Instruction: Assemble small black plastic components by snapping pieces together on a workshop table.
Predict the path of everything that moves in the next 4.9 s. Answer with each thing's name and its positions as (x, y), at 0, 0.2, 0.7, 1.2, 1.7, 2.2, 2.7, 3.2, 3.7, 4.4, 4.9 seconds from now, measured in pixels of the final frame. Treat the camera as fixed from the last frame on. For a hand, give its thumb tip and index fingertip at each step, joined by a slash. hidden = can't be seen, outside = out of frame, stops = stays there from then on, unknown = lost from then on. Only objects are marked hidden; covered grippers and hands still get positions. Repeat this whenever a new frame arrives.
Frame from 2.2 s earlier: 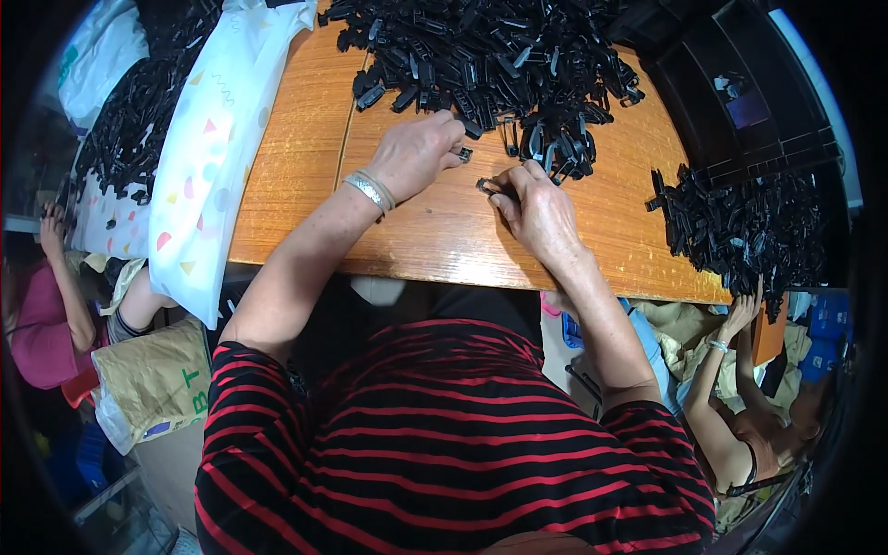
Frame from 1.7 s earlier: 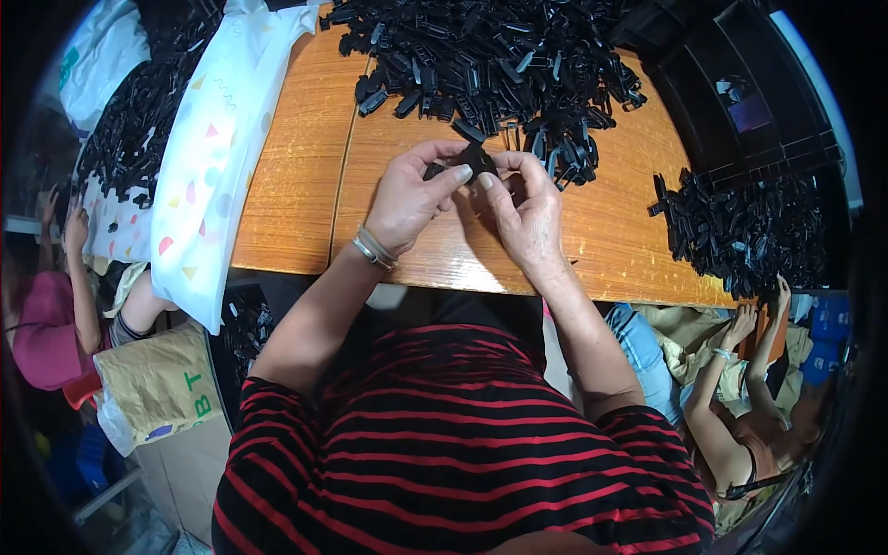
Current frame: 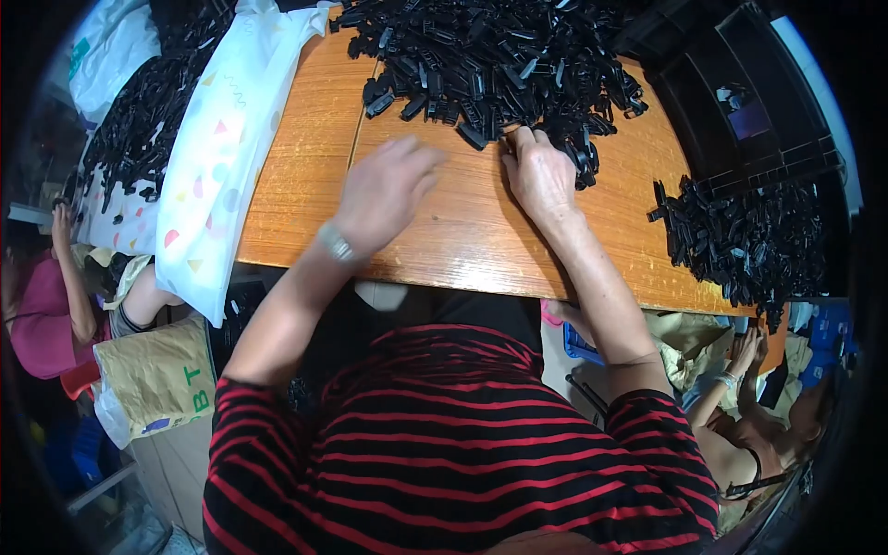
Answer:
black plastic clip body: (472, 136) (475, 140) (464, 159) (472, 159) (463, 176) hidden hidden hidden hidden hidden hidden
black plastic clip frame: (509, 140) (497, 171) (492, 198) (492, 162) hidden hidden hidden hidden hidden hidden hidden
black plastic clip body: hidden hidden hidden hidden (470, 125) (470, 125) (469, 136) (457, 158) (459, 157) (448, 164) (444, 175)
black plastic clip frame: hidden hidden hidden hidden hidden hidden (517, 156) (506, 158) (491, 172) (469, 168) (470, 180)
left hand: (426, 177)/(431, 168) (461, 139)/(466, 136) (459, 159)/(456, 148) (471, 166)/(473, 151) (463, 181)/(472, 162) (464, 186)/(465, 206) (456, 129)/(466, 121) (463, 135)/(453, 126) (457, 165)/(448, 149) (446, 169)/(454, 154) (450, 182)/(452, 162)
right hand: (508, 157)/(522, 140) (506, 182)/(508, 167) (500, 206)/(508, 187) (490, 172)/(497, 158) (467, 199)/(477, 177) (452, 219)/(468, 194) (538, 174)/(549, 162) (519, 171)/(528, 150) (522, 174)/(534, 161) (467, 183)/(474, 166) (467, 195)/(473, 176)

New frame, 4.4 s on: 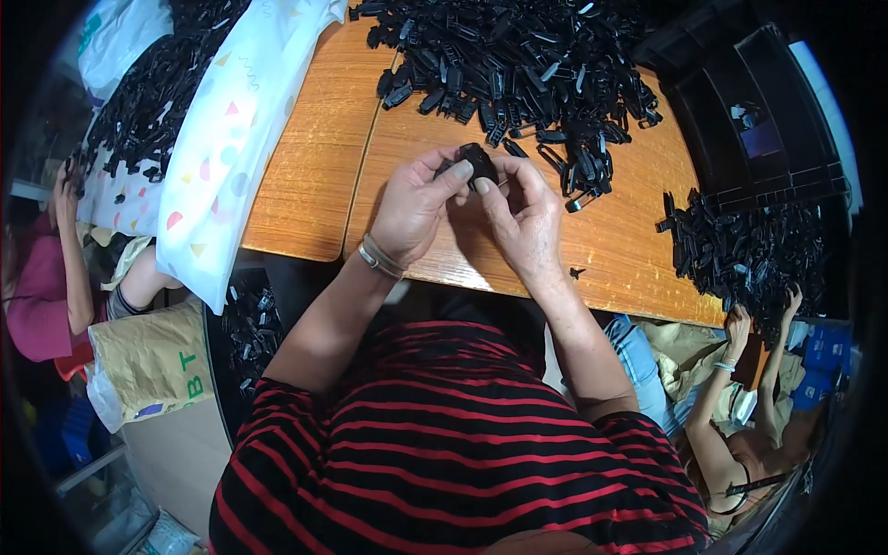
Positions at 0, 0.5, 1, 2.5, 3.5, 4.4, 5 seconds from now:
black plastic clip body: (468, 161) (464, 171) (467, 191) hidden hidden hidden hidden
black plastic clip body: hidden hidden hidden (427, 117) (434, 163) (439, 190) hidden
black plastic clip frame: hidden hidden hidden (469, 201) (476, 177) hidden hidden
left hand: (463, 166)/(470, 151) (466, 179)/(469, 159) (462, 186)/(477, 179) (420, 118)/(417, 113) (434, 163)/(437, 146) (435, 189)/(445, 179) (438, 135)/(441, 158)
right hand: (483, 181)/(490, 164) (481, 193)/(489, 175) (471, 208)/(494, 165) (476, 211)/(476, 191) (474, 190)/(483, 179) (441, 207)/(456, 181) (483, 193)/(493, 163)

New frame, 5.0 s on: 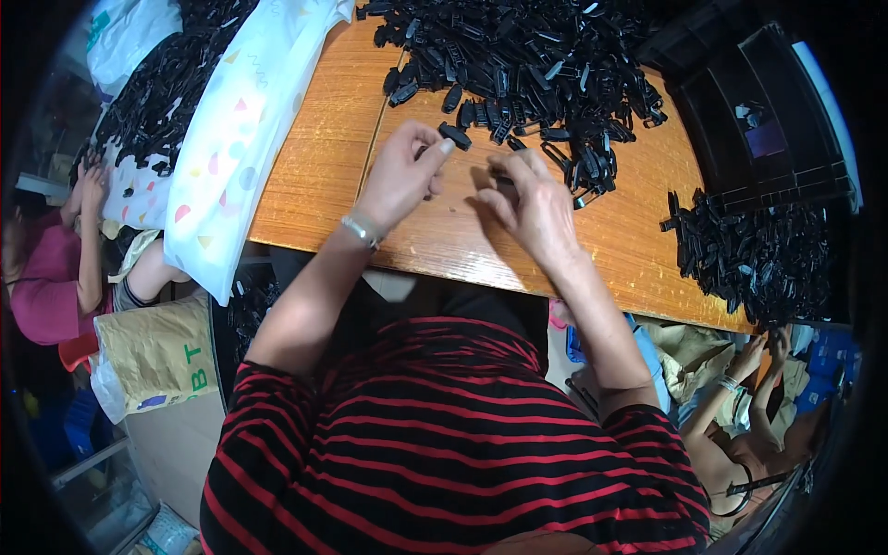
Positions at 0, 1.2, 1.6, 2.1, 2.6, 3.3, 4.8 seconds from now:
black plastic clip body: (455, 136) (467, 155) (462, 166) (421, 209) hidden hidden hidden
black plastic clip frame: (499, 176) (489, 161) hidden hidden hidden hidden hidden
black plastic clip body: hidden (472, 131) (472, 131) (472, 131) (472, 131) (473, 112) (464, 164)
black plastic clip frame: hidden hidden hidden hidden hidden (508, 169) (479, 171)
left hand: (442, 132)/(445, 155) (471, 163)/(475, 143) (477, 177)/(482, 155) (412, 173)/(434, 199) (325, 246)/(325, 229) (463, 125)/(465, 124) (458, 173)/(465, 153)
right hand: (487, 190)/(497, 160) (485, 176)/(492, 153) (476, 187)/(483, 167) (403, 227)/(423, 181) (529, 158)/(543, 148) (510, 180)/(523, 177) (472, 182)/(478, 161)

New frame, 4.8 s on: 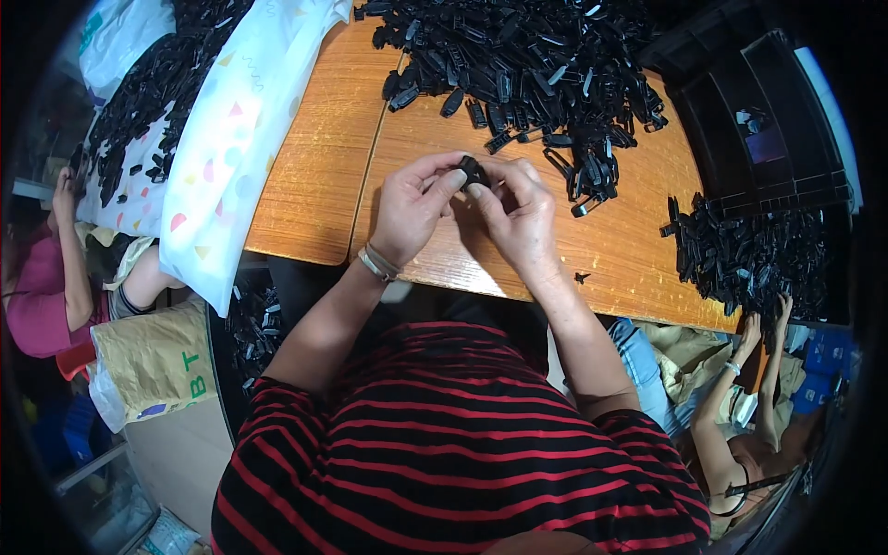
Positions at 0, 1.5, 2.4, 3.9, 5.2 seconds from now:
black plastic clip body: (498, 142) (499, 157) (470, 159) hidden hidden
black plastic clip frame: hidden (529, 145) (492, 159) hidden hidden
black plastic clip body: hidden hidden (452, 103) (452, 103) (463, 136)
black plastic clip frame: hidden hidden (598, 218) (595, 212) (491, 186)
left hand: (461, 179)/(468, 159) (491, 151)/(490, 143) (469, 166)/(471, 150) (269, 305)/(268, 300) (455, 143)/(451, 128)
right hand: (475, 189)/(481, 167) (538, 155)/(543, 140) (491, 178)/(500, 160) (590, 221)/(598, 204) (494, 202)/(500, 182)

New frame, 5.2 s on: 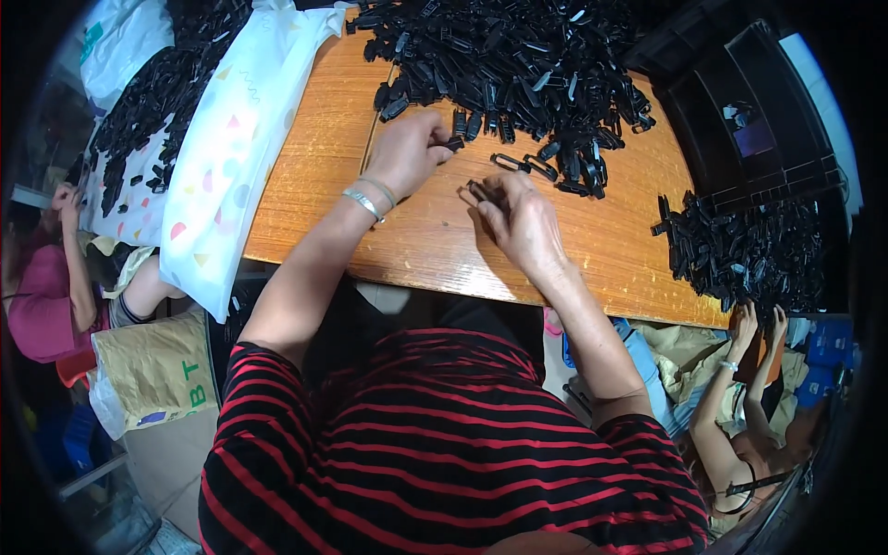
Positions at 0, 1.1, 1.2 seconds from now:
black plastic clip body: (452, 144) (456, 191) (458, 194)
left hand: (445, 151)/(441, 137) (455, 184)/(468, 184) (454, 183)/(467, 187)
right hand: (484, 208)/(490, 188) (455, 206)/(475, 184) (451, 210)/(472, 185)

